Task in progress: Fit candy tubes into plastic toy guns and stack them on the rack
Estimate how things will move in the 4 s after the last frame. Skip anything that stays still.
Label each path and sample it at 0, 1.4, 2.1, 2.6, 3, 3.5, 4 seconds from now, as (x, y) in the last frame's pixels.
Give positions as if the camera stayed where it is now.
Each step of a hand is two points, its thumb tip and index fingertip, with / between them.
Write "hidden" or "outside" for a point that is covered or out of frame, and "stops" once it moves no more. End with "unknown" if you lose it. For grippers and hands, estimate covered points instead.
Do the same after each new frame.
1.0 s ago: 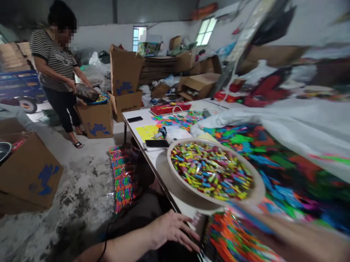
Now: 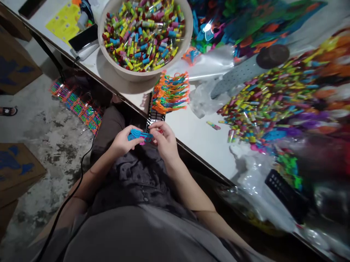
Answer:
blue toy gun with pink dart: (139, 136) (132, 137) (130, 138) (130, 139) (131, 139) (134, 139) (115, 125)
pink and yellow candy tube: (157, 132) (149, 136) (144, 134) (143, 134) (144, 137) (145, 139) (128, 133)
left hand: (145, 139)/(140, 133) (139, 137)/(135, 135) (136, 139)/(133, 136) (136, 140)/(131, 137) (137, 140)/(133, 137) (141, 140)/(134, 137) (117, 124)/(116, 129)
right hand: (151, 129)/(151, 129) (141, 137)/(147, 134) (144, 134)/(139, 135) (142, 135)/(138, 135) (144, 139)/(139, 138) (142, 142)/(137, 142) (208, 122)/(210, 121)

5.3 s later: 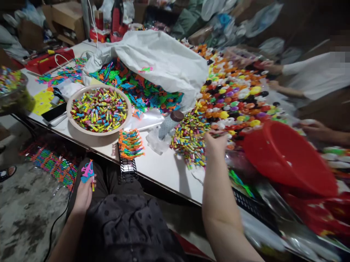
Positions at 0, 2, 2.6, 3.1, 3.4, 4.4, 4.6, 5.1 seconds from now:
blue toy gun with pink dart: (87, 172) (74, 173) (77, 185) (80, 184) (81, 185) (82, 183) (82, 184) (80, 187)
pink and yellow candy tube: (93, 185) (86, 179) hidden hidden hidden (89, 194) (90, 195) (90, 198)
blue toy gun with orange dart: hidden (105, 162) (100, 188) (103, 189) (103, 187) (104, 195) (105, 196) (105, 198)
blue toy gun with blue dart: hidden (100, 163) (93, 191) (94, 191) (98, 194) (99, 201) (101, 203) (101, 205)
pink, blue and yellow candy tube: hidden hidden (114, 195) (114, 187) (115, 190) (114, 186) (116, 186) (118, 193)
left hand: (95, 177)/(92, 175) (90, 175)/(95, 174) (95, 191)/(96, 175) (101, 192)/(96, 184) (101, 191)/(98, 183) (102, 196)/(96, 189) (102, 196)/(96, 189) (102, 199)/(97, 193)
right hand: (205, 133)/(212, 132) (109, 174)/(114, 167) (113, 199)/(113, 188) (113, 191)/(113, 189) (107, 192)/(115, 193) (113, 187)/(113, 183) (114, 189)/(116, 183) (115, 198)/(117, 192)

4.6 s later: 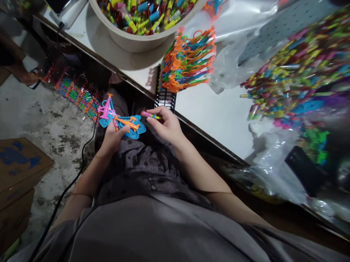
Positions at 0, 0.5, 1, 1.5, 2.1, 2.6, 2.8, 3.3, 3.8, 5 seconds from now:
blue toy gun with pink dart: (107, 111) (105, 116) (110, 113) (99, 115) (106, 118) (103, 109) (107, 109) (111, 113) (113, 116) (123, 98)
blue toy gun with orange dart: (132, 126) (132, 128) (165, 112) (201, 104) stops
blue toy gun with blue dart: (127, 132) (127, 134) (131, 128) (120, 132) (126, 124) (118, 120) (123, 122) (129, 123) (131, 125) (194, 86)
pink, blue and yellow candy tube: (150, 115) (152, 123) (185, 114) (215, 106) stops
yellow candy tube: hidden hidden hidden hidden hidden (144, 130) (150, 128) (146, 123) (146, 126) hidden
left hand: (130, 125)/(122, 119) (129, 129)/(122, 122) (133, 121)/(124, 120) (117, 117)/(114, 125) (116, 117)/(121, 125) (125, 121)/(122, 123) (129, 124)/(126, 122) (133, 126)/(130, 124) (135, 127)/(129, 126) (112, 106)/(108, 105)
right hand: (146, 119)/(146, 114) (147, 128)/(147, 123) (183, 116)/(182, 111) (209, 107)/(219, 106) (135, 129)/(137, 131) (144, 126)/(143, 121) (145, 124)/(149, 122) (143, 126)/(144, 121) (142, 129)/(144, 126) (179, 90)/(181, 92)

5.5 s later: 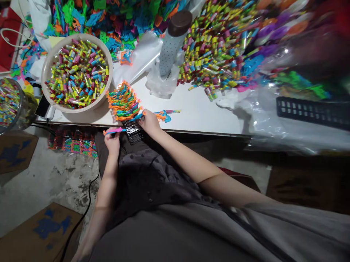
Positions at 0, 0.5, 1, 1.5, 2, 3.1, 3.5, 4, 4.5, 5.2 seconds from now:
blue toy gun with pink dart: (114, 131) (125, 127) (123, 124) (127, 124) stops
left hand: (119, 130)/(116, 130) (125, 125)/(123, 124) (123, 124)/(121, 123) (136, 142)/(136, 140) (128, 153)/(130, 151) (132, 172)/(133, 168) (131, 172)/(133, 170) (131, 184)/(132, 178) (134, 179)/(133, 174) (87, 113)/(85, 107)
right hand: (139, 120)/(140, 118) (140, 120)/(139, 115) (136, 120)/(136, 117) (150, 144)/(154, 148) (136, 150)/(138, 156) (127, 163)/(148, 177) (126, 165)/(146, 176) (125, 171)/(147, 184) (128, 168)/(147, 178) (159, 121)/(158, 111)

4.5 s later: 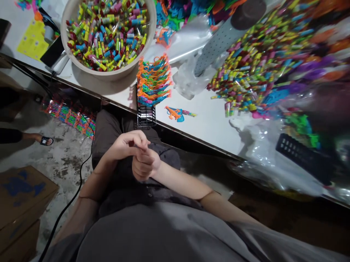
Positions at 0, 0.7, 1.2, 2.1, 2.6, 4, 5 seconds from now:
blue toy gun with orange dart: (175, 114) (175, 111) (187, 110) (145, 134) (139, 142) (129, 134) (107, 129)
pink, blue and yellow candy tube: (189, 114) (193, 114) (195, 114) (155, 139) (145, 158) (131, 147) (134, 146)
left hand: (145, 156)/(140, 153) (104, 76)/(104, 67) (101, 67)/(96, 61) (151, 144)/(152, 139) (143, 149)/(137, 133) (137, 142)/(133, 133) (129, 122)/(130, 116)
right hand: (139, 145)/(151, 161) (174, 113)/(177, 103) (185, 111)/(192, 106) (149, 146)/(148, 139) (228, 107)/(238, 103) (188, 82)/(180, 79) (224, 7)/(221, 12)

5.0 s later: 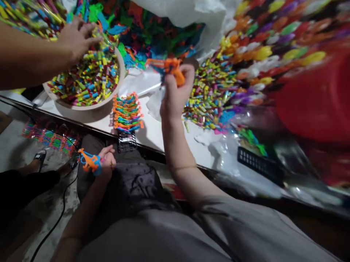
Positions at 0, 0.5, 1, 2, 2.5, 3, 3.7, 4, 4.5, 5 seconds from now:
blue toy gun with orange dart: (91, 162) (104, 169) (95, 175) (94, 174) (97, 154) (109, 145) (125, 134) (125, 136) (125, 132) (123, 132)
pink, blue and yellow candy tube: (118, 176) (120, 176) (108, 177) (109, 178) hidden hidden hidden hidden hidden hidden
orange toy gun with blue dart: (168, 69) (124, 169) (116, 174) (117, 175) (142, 149) (151, 133) (143, 132) (143, 133) (144, 131) (137, 129)
pink and yellow candy tube: hidden hidden (172, 129) (136, 174) (150, 152) hidden hidden hidden hidden hidden
left hand: (112, 153)/(112, 146) (125, 165)/(121, 160) (120, 173)/(114, 169) (122, 170)/(119, 173) (107, 157)/(104, 154) unknown
right hand: (168, 74)/(168, 74) (176, 138)/(170, 138) (167, 130)/(167, 130) (131, 178)/(129, 171) (145, 155)/(145, 150) (140, 133)/(141, 132) (138, 133)/(138, 132) (138, 133)/(140, 133) (135, 131)/(138, 132) (144, 135)/(146, 140)

